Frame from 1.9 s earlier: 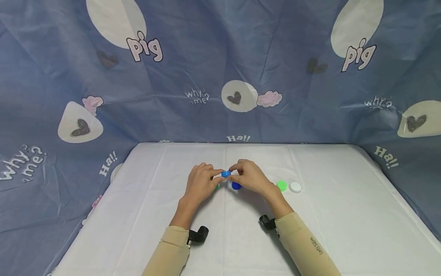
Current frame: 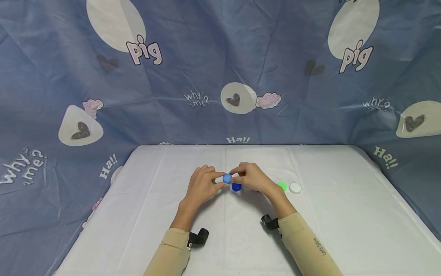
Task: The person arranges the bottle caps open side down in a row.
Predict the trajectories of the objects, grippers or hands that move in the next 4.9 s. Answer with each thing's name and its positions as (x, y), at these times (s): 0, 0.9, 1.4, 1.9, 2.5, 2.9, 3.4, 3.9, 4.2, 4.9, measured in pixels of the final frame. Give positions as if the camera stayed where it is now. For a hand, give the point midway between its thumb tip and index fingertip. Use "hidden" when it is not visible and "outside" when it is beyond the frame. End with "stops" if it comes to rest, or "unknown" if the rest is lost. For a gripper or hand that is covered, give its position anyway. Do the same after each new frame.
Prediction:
left hand: (222, 180) (222, 181) (221, 183) (220, 185) (220, 187) (219, 187) (215, 186) (210, 187) stops
right hand: (225, 178) (224, 179) (225, 181) (224, 185) (225, 186) (224, 186) (219, 184) (215, 186) stops

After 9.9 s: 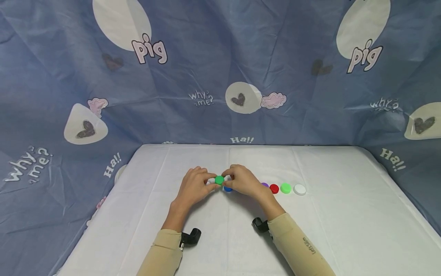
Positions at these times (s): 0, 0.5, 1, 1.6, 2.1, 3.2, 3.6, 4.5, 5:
left hand: (214, 182) (213, 184) (213, 186) (213, 187) (213, 186) (202, 185) (200, 186) (201, 181) (202, 181)
right hand: (217, 181) (216, 184) (216, 186) (216, 186) (216, 186) (208, 184) (207, 185) (205, 180) (204, 180)

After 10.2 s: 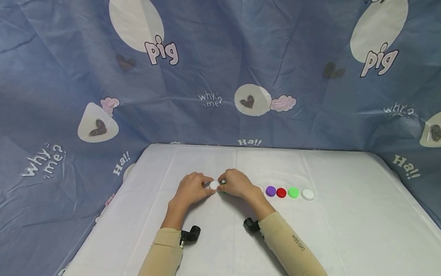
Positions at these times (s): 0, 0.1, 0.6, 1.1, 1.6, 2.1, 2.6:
right hand: (213, 185) (213, 185) (213, 185) (213, 185) (216, 180) (229, 180) (239, 177)

